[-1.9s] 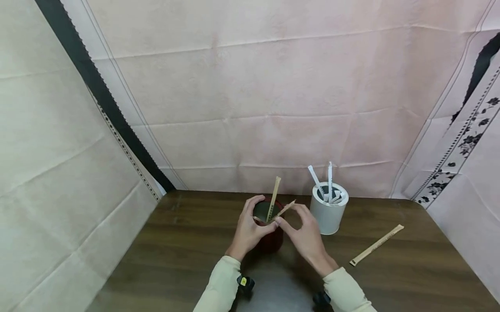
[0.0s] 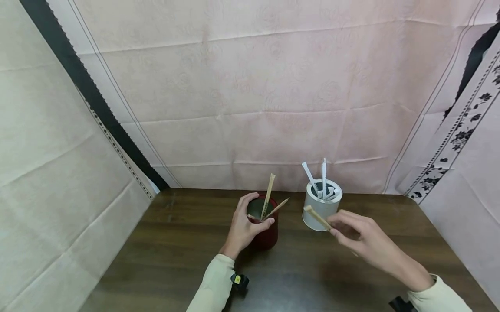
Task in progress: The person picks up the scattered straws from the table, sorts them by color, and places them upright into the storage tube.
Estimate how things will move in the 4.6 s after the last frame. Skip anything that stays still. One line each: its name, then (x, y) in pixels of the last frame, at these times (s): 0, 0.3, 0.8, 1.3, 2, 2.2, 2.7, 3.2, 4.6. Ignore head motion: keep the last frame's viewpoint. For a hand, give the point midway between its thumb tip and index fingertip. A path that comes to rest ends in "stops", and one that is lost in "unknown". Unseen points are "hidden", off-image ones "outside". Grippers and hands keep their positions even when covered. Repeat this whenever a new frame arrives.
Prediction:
tan paper-wrapped straw: (327, 225) (305, 202) (255, 185) (249, 203) (249, 208) stops
white storage tube: (321, 205) (321, 205) (321, 205) (321, 205) (321, 205) (321, 205) (322, 209) (321, 209) (318, 218)
left hand: (265, 206) (264, 207) (264, 206) (264, 208) (261, 210) (253, 212) (252, 222) (257, 228) (255, 227)
right hand: (327, 230) (303, 204) (254, 182) (252, 190) (333, 205) (333, 207) (327, 196) (323, 203) (322, 235)

